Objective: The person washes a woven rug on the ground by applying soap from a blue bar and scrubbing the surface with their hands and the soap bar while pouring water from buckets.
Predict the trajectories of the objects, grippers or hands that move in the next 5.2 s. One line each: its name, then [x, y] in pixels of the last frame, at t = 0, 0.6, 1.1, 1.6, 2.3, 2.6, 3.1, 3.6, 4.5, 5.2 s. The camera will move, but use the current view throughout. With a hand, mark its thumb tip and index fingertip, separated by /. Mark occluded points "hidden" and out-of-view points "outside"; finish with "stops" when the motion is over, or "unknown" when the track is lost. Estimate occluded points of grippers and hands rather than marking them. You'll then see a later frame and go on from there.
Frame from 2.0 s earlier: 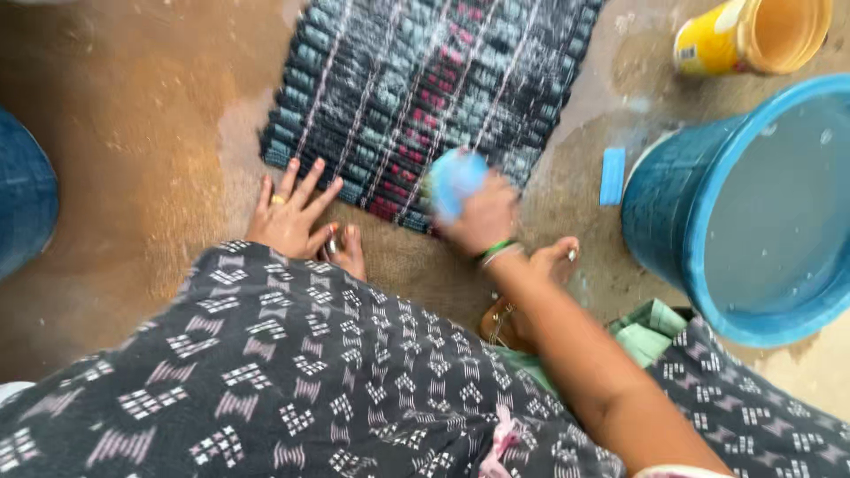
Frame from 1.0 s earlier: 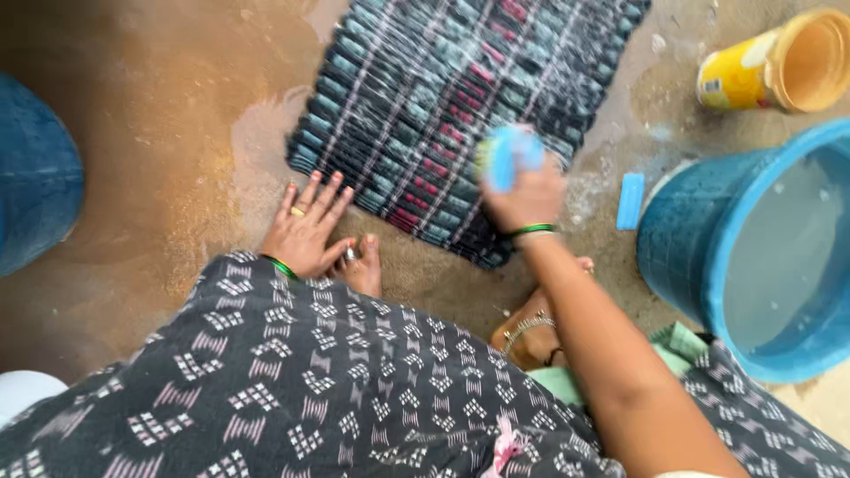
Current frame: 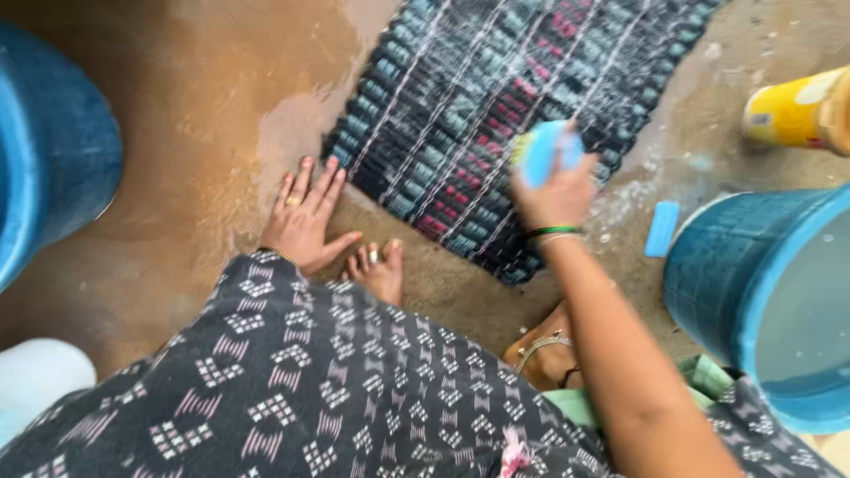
blue scrub brush: [549, 153] [536, 101] [517, 91] [488, 70] [360, 118] [388, 83] [338, 140] [337, 144] [416, 163] [529, 165]
dark woven rug with teal and red stripes: [525, 90] [525, 90] [525, 90] [525, 90] [525, 90] [525, 90] [525, 90] [525, 90] [530, 59] [526, 74]
left hand: [355, 228]/[338, 165] [357, 231]/[337, 158] [355, 232]/[340, 160] [347, 237]/[336, 170] [349, 241]/[335, 181] [350, 243]/[336, 170] [352, 240]/[334, 171] [352, 246]/[334, 177] [354, 159]/[330, 158] [356, 173]/[346, 189]
right hand: [501, 164]/[546, 120] [476, 127]/[540, 85] [464, 114]/[516, 63] [440, 107]/[485, 57] [358, 143]/[365, 92] [376, 112]/[400, 59] [352, 151]/[349, 107] [342, 161]/[344, 107] [416, 185]/[440, 136] [494, 190]/[529, 139]

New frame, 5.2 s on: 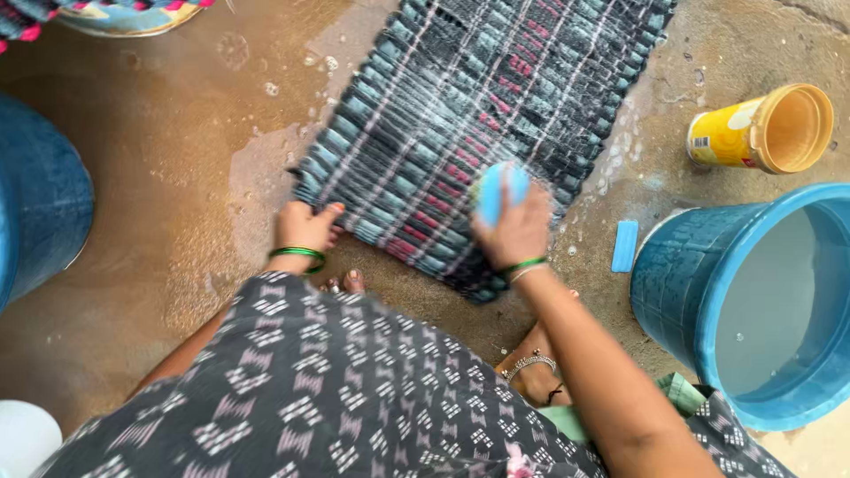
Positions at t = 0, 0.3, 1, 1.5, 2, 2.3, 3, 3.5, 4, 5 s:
blue scrub brush: [501, 193] [415, 237] [499, 178] [497, 170] [512, 154] [403, 241] [484, 169] [474, 138] [449, 139] [420, 131]
dark woven rug with teal and red stripes: [491, 113] [402, 129] [406, 138] stops
left hand: [339, 207]/[330, 223] [231, 159]/[202, 157] [360, 303]/[363, 282] [361, 307]/[360, 292] [365, 324]/[357, 303] [364, 327]/[363, 303] [357, 332]/[358, 309] [361, 326]/[357, 308] [371, 318]/[360, 307] [323, 289]/[288, 230]
right hand: [471, 217]/[499, 169] [415, 258]/[422, 211] [468, 202]/[496, 158] [467, 194]/[500, 149] [483, 177]/[518, 136] [408, 266]/[403, 220] [452, 195]/[477, 148] [435, 177]/[459, 131] [419, 170]/[445, 127] [397, 162]/[420, 119]

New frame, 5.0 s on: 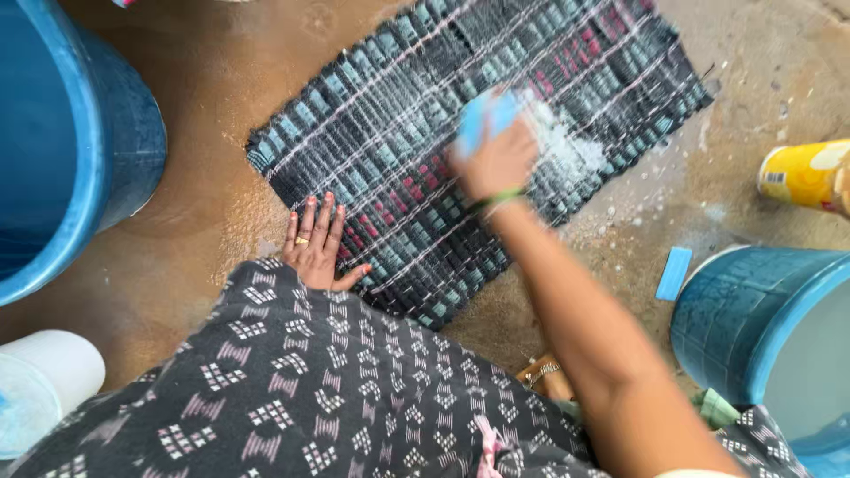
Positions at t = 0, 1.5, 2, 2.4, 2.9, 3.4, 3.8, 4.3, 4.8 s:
blue scrub brush: [486, 121] [424, 113] [385, 115] [451, 42] [415, 28] [370, 54] outside [405, 29] [526, 87]
dark woven rug with teal and red stripes: [474, 149] [474, 149] [474, 149] [474, 149] [474, 149] [474, 149] [474, 149] [474, 149] [444, 131]
left hand: [366, 269]/[340, 206] [353, 273]/[324, 208] [352, 275]/[325, 206] [353, 276]/[325, 208] [354, 273]/[327, 206] [355, 275]/[328, 207] [354, 273]/[327, 208] [325, 242]/[272, 221] [305, 231]/[295, 235]
right hand: [457, 150]/[488, 108] [403, 142]/[419, 99] [379, 142]/[386, 95] [405, 85]/[444, 21] [390, 73]/[407, 13] [359, 86]/[373, 31] [369, 48]/outside [378, 78]/[408, 17] [481, 115]/[518, 70]

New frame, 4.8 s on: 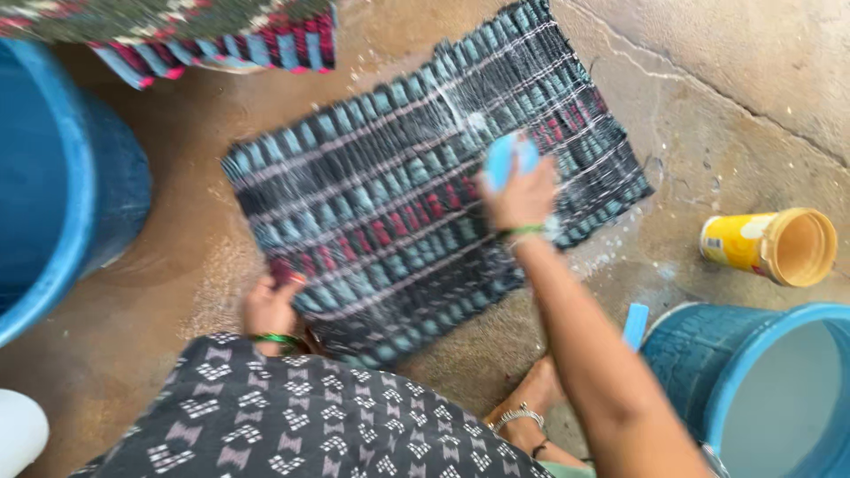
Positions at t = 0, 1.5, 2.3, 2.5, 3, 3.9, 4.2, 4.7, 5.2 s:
blue scrub brush: [509, 161] [542, 217] [540, 222] [551, 202] [535, 183] [558, 155] [440, 201] [468, 176] [489, 153]
left hand: [302, 279]/[291, 282] [358, 312]/[348, 260] [360, 314]/[351, 261] [361, 311]/[351, 260] [345, 315]/[342, 257] [392, 211]/[365, 176] stops
right hand: [471, 182]/[502, 147] [513, 240]/[536, 213] [519, 231]/[539, 207] [519, 218]/[549, 199] [499, 207]/[532, 179] [520, 168]/[553, 135] [435, 227]/[436, 184] [460, 194]/[468, 160] [472, 175]/[480, 138]

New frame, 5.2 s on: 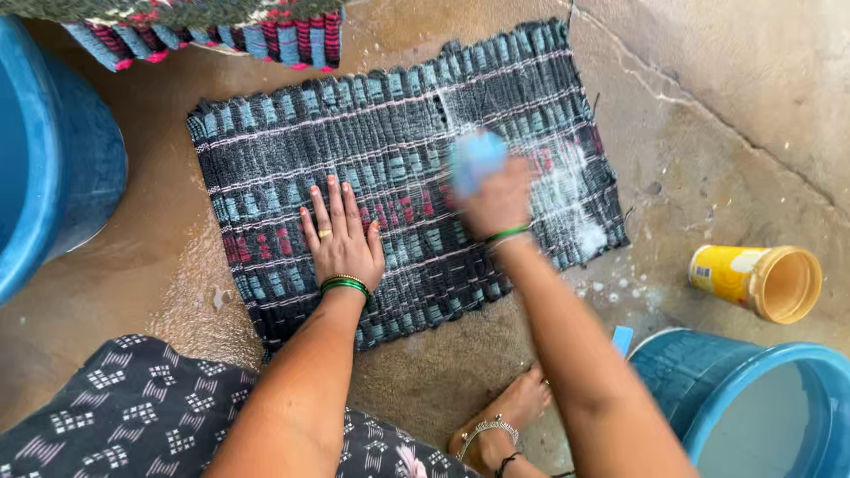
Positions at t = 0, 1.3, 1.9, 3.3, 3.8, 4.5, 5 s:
blue scrub brush: [477, 162] [401, 142] [418, 118] [367, 107] [448, 234] [614, 220] [597, 208]
left hand: [371, 222]/[342, 183] [373, 225]/[343, 183] [372, 230]/[341, 189] [377, 231]/[341, 192] [378, 229]/[342, 189] [479, 297]/[465, 235] [491, 308]/[472, 239]
right hand: [457, 184]/[468, 145] [404, 165]/[433, 124] [407, 142]/[421, 96] [379, 130]/[384, 95] [446, 253]/[447, 214] [573, 230]/[618, 210] [561, 227]/[597, 200]

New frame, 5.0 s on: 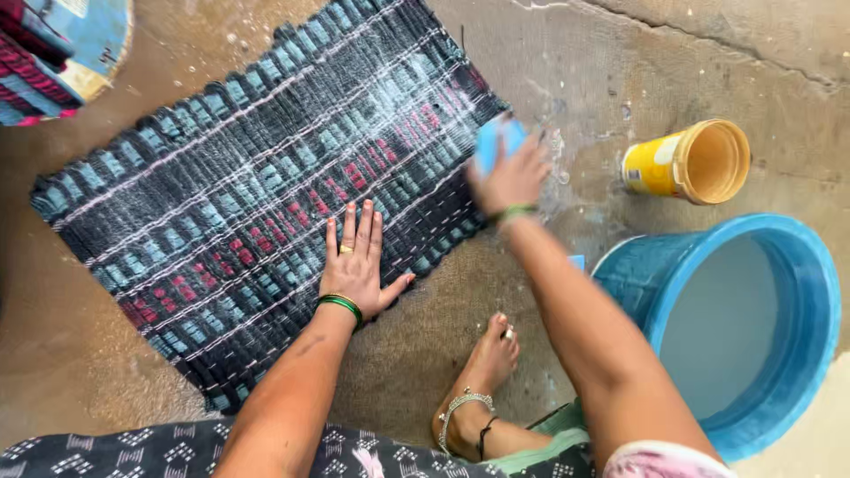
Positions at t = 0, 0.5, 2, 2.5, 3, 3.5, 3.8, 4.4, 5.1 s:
blue scrub brush: [498, 145] [488, 154] [440, 200] [447, 180] [448, 165] [455, 139] [470, 159] [469, 135] [475, 116]
left hand: [410, 280]/[373, 216] [411, 275]/[374, 213] [430, 206]/[425, 142] [429, 184]/[435, 126] [440, 186]/[445, 127] [447, 161]/[446, 108] [457, 167]/[456, 107] [460, 149]/[465, 104] [471, 137]/[463, 76]
right hand: [470, 175]/[494, 137] [472, 173]/[504, 138] [378, 303]/[364, 278] stops

